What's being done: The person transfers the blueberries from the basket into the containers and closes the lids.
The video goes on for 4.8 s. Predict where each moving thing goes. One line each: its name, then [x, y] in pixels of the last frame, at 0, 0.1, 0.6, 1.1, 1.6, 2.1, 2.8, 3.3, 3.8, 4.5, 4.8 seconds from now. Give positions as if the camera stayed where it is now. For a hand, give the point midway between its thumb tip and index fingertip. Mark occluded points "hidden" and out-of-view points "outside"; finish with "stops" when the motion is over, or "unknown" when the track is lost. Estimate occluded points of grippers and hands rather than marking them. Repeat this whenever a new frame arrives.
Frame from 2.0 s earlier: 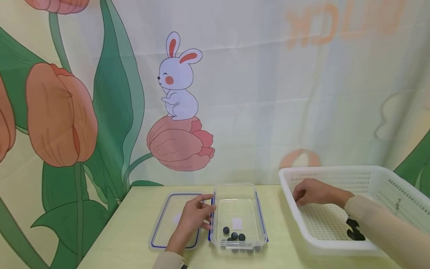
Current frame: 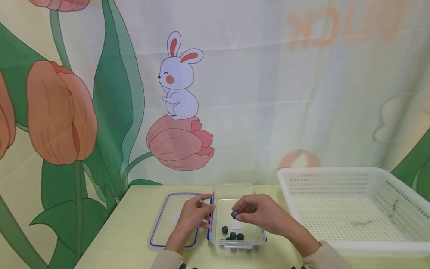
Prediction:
dark blueberry: [234, 214] [233, 219] [229, 234] [223, 238] stops
clear plastic lid with blue seal: [175, 219] [175, 219] [175, 219] [175, 219] [175, 219] [175, 219] [175, 219] [175, 220] [163, 223] [180, 200] [205, 189]
left hand: [214, 195] [214, 195] [214, 195] [214, 195] [212, 191] [192, 184] [163, 201] [164, 209] [151, 209] [164, 188] [184, 178]
right hand: [233, 210] [232, 214] [229, 227] [230, 224] [223, 218] [197, 208] [185, 210] [190, 211] [190, 212] [208, 188] [231, 176]

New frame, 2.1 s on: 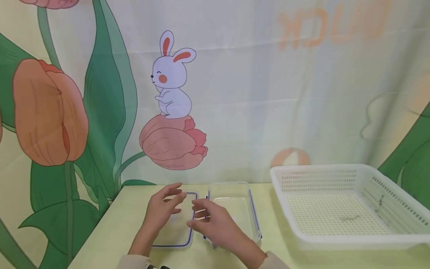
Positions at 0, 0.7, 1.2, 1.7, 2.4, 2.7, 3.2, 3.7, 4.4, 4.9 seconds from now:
clear plastic lid with blue seal: [172, 219] [172, 219] [169, 219] [157, 223] [174, 199] [199, 188] [226, 175] [221, 164] [227, 185] [229, 199]
left hand: [186, 184] [157, 201] [157, 209] [145, 209] [157, 188] [178, 177] [200, 169] [201, 170] [205, 176] [209, 190]
right hand: [191, 207] [179, 209] [184, 210] [184, 211] [202, 187] [224, 175] [251, 162] [247, 164] [248, 174] [247, 192]

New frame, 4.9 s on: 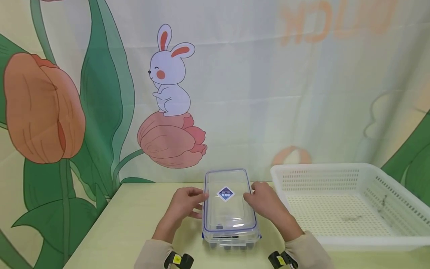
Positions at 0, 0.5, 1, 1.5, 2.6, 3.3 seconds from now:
clear plastic lid with blue seal: [228, 199] [222, 203] [222, 205] [221, 207] stops
clear plastic container with blue latches: [230, 217] [223, 218] [222, 219] stops
left hand: [208, 189] [203, 192] [201, 193] [201, 194] stops
right hand: [247, 191] [241, 196] [238, 196] stops

